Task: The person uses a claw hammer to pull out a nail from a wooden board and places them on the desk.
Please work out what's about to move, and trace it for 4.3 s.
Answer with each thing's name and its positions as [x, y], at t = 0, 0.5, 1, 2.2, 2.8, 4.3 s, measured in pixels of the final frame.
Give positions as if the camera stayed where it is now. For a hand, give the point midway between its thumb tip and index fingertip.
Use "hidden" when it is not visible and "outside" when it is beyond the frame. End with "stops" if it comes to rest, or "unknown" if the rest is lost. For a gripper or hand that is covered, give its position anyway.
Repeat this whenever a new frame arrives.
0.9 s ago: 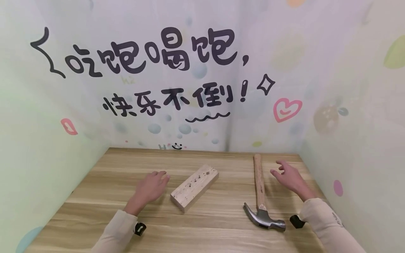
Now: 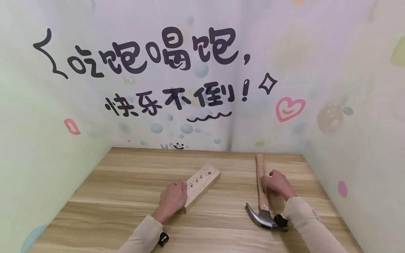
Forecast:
claw hammer with wooden handle: [263, 195] [262, 194] [262, 194] [268, 182] [268, 182] [276, 183]
small wooden board: [197, 188] [198, 187] [201, 187] [202, 187] [206, 186] [215, 194]
small metal nail: [201, 177] [202, 177] [204, 179] [206, 181] [211, 182] [218, 191]
small metal nail: [197, 181] [197, 181] [199, 182] [201, 182] [205, 182] [213, 188]
left hand: [185, 184] [186, 184] [188, 184] [186, 183] [190, 176] [197, 175]
right hand: [265, 178] [259, 182] [261, 182] [264, 162] [263, 164] [270, 173]

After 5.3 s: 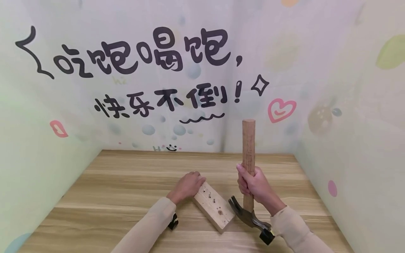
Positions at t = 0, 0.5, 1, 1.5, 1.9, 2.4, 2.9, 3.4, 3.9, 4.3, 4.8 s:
claw hammer with wooden handle: [249, 179] [232, 176] [218, 176] [210, 175] [211, 172] [211, 170] [213, 171] [216, 170] [225, 174] [242, 179] [244, 179]
right hand: [241, 174] [222, 172] [208, 173] [198, 171] [198, 166] [200, 164] [202, 165] [205, 166] [214, 172] [229, 177] [233, 179]

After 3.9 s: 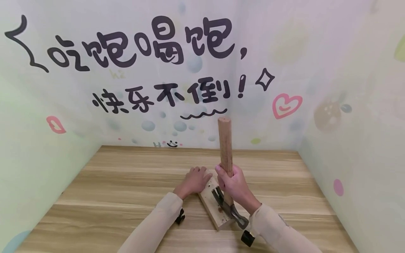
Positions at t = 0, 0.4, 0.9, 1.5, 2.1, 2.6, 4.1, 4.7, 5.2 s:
claw hammer with wooden handle: [227, 173] [245, 178] [248, 179] [249, 178] [246, 177] [247, 172] [244, 171] [243, 172] [242, 174]
small metal nail: [220, 197] [222, 198] [222, 198] [222, 198] [220, 200] [220, 197] [214, 198] [212, 197] [193, 193]
left hand: [208, 171] [208, 171] [208, 171] [207, 171] [203, 170] [206, 181] [213, 201] [212, 198] [194, 191]
right hand: [216, 171] [232, 177] [236, 178] [239, 177] [236, 175] [237, 171] [233, 171] stops

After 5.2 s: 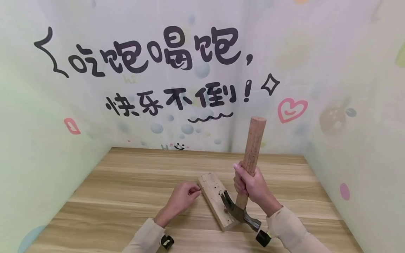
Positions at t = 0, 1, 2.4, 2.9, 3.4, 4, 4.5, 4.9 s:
claw hammer with wooden handle: [247, 175] [245, 176] [229, 171] [215, 170] [215, 166] [217, 167] [229, 169] [232, 172]
small metal nail: [200, 193] [189, 201] hidden hidden hidden hidden hidden hidden
left hand: [200, 192] [189, 202] [207, 172] [207, 176] [207, 177] [208, 177] [209, 174] [209, 173]
right hand: [237, 172] [235, 172] [217, 167] [203, 167] [204, 163] [206, 163] [218, 166] [221, 172]

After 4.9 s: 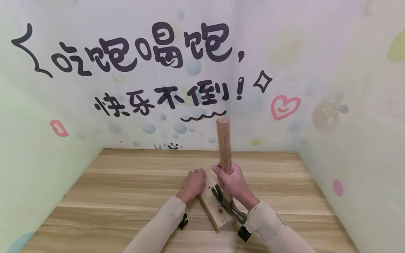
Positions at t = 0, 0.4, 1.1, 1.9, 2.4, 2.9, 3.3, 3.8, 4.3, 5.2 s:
small metal nail: [217, 193] [217, 193] [218, 194] [216, 192] [217, 191] [215, 193] [215, 191] [214, 192] [208, 190] [181, 196]
left hand: [203, 173] [203, 173] [203, 173] [201, 171] [209, 179] [216, 194] [215, 196] [215, 197] [208, 192] [182, 199]

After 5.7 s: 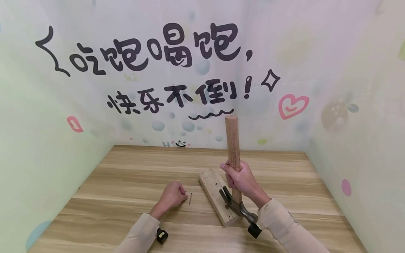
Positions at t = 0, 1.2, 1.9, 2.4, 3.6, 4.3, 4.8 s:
claw hammer with wooden handle: [235, 171] [233, 170] [221, 168] [212, 164] [212, 159] stops
left hand: [185, 197] [197, 180] [207, 171] stops
right hand: [223, 170] [222, 167] [209, 164] [201, 162] [202, 154] stops

